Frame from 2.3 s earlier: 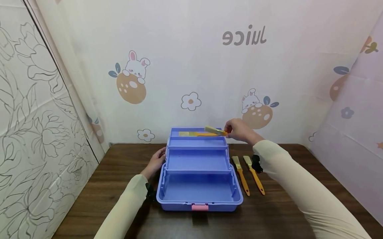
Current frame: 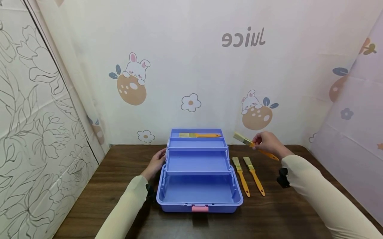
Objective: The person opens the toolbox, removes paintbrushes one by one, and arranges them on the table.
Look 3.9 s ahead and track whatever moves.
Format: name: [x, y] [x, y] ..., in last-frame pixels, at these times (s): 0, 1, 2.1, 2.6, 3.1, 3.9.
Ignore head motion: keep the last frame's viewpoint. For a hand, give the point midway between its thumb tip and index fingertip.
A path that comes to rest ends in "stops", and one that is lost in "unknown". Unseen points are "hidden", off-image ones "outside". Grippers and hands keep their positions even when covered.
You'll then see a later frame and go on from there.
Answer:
narrow paintbrush with orange handle: [254, 146] [262, 157] [267, 165] [268, 169] [267, 172] [265, 173]
right hand: [260, 147] [268, 158] [274, 165] [274, 168] [273, 172] [272, 173]

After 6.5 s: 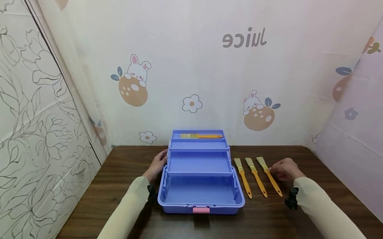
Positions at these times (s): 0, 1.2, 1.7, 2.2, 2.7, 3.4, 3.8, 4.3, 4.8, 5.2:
right hand: [279, 171] [260, 139] [248, 135] [236, 131] [223, 130] [209, 131] [205, 134] [203, 136] stops

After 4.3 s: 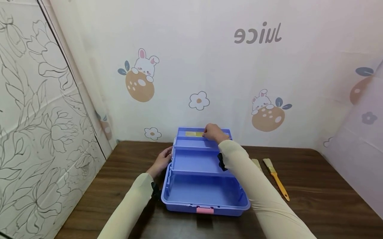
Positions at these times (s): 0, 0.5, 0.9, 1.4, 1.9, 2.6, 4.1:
wide paintbrush with orange handle: [205, 135] [204, 134] [204, 134] [204, 133] [206, 131] [216, 125] [238, 130]
right hand: [210, 135] [209, 135] [209, 135] [209, 135] [211, 132] [222, 127] [244, 128]

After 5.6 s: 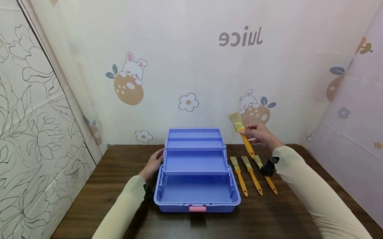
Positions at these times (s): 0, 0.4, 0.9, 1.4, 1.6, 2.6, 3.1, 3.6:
wide paintbrush with orange handle: [242, 133] [246, 138] [252, 143] [259, 148] [260, 149] [270, 160] [274, 164] hidden
right hand: [248, 131] [252, 135] [259, 139] [266, 144] [267, 146] [278, 156] [282, 160] unknown

